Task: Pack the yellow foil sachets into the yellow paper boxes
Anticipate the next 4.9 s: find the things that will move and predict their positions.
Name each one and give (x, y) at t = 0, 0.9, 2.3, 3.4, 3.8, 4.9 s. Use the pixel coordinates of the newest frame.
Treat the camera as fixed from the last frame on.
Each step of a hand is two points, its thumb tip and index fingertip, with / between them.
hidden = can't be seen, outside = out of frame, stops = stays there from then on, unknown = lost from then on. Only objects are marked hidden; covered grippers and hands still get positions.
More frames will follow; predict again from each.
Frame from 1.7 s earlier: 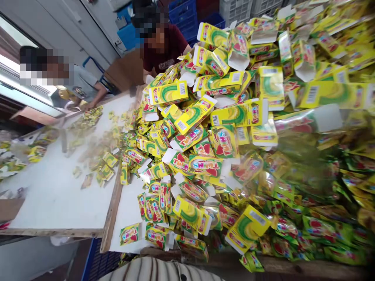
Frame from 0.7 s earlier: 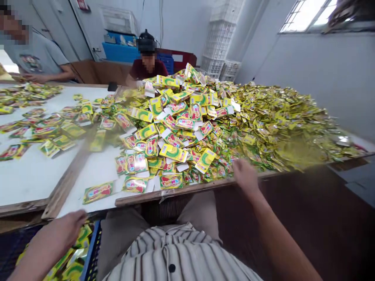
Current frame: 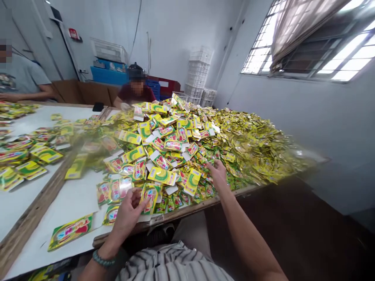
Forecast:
yellow paper box: (150, 197) hidden (139, 245) (128, 236) (132, 234) (134, 235)
green and yellow foil sachet: hidden (163, 204) (152, 220) hidden hidden hidden
right hand: (207, 161)/(211, 162) (156, 208)/(159, 204) (152, 223)/(150, 221) (152, 202)/(147, 197) (146, 210)/(144, 211) (143, 214)/(145, 213)

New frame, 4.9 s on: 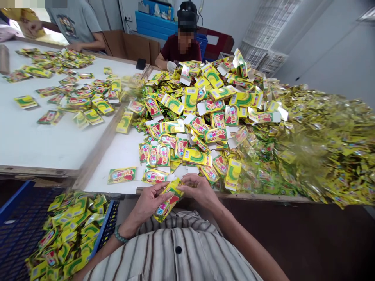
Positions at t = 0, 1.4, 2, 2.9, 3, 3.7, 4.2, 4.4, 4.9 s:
yellow paper box: (156, 176) (156, 176) (172, 173) (170, 185) (170, 190) (169, 196) (163, 191) (160, 192) (164, 194)
yellow foil sachet: hidden hidden hidden (246, 154) (243, 152) (182, 184) hidden hidden hidden
left hand: (173, 194)/(174, 183) (155, 149)/(138, 121) (175, 169)/(172, 164) (177, 182)/(172, 172) (175, 184)/(172, 175) (171, 189)/(171, 182) (165, 186)/(162, 179) (164, 186)/(161, 180) (165, 188)/(165, 181)
right hand: (178, 186)/(179, 186) (201, 161)/(196, 153) (249, 155)/(250, 146) (242, 153)/(248, 151) (244, 152)/(243, 155) (181, 179)/(185, 185) (195, 181)/(190, 176) (195, 180)/(193, 180) (179, 184)/(179, 182)

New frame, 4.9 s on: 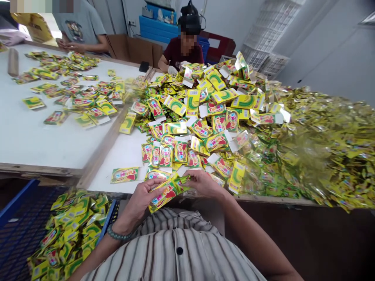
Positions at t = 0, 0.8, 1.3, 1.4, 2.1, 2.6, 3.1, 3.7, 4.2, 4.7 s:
yellow paper box: (214, 178) (214, 178) (214, 178) (214, 178) (214, 178) (211, 177) (171, 178) (175, 194) (178, 198) (174, 205)
green and yellow foil sachet: hidden hidden hidden hidden hidden hidden hidden hidden (194, 182) (185, 189)
left hand: (166, 189)/(166, 182) (172, 186)/(170, 180) (172, 186)/(170, 179) (173, 186)/(171, 179) (175, 193)/(176, 188) (140, 140)/(139, 140) (176, 170)/(168, 162) (180, 186)/(175, 176) (184, 194)/(184, 183) (182, 190)/(182, 187)
right hand: (180, 184)/(180, 183) (177, 184)/(178, 183) (179, 182)/(181, 186) (179, 182)/(182, 185) (174, 185)/(175, 174) (208, 184)/(215, 171) (201, 186)/(201, 180) (201, 183)/(199, 177) (193, 176)/(194, 175) (193, 182)/(188, 176)

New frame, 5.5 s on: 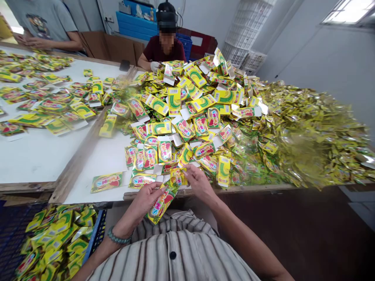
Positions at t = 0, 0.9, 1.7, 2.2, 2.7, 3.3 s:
yellow paper box: (161, 203) (163, 204) (164, 205) (166, 207) (165, 212) (166, 217)
yellow foil sachet: (179, 176) (173, 184) (174, 182) (178, 187) hidden hidden
left hand: (168, 188)/(168, 187) (172, 192)/(173, 182) (174, 194)/(174, 185) (176, 201)/(177, 188) (176, 203)/(177, 194) (178, 219)/(180, 206)
right hand: (185, 172)/(183, 171) (177, 178)/(184, 183) (173, 184)/(182, 185) (178, 190)/(180, 188) (176, 198)/(177, 207) (169, 208)/(173, 223)

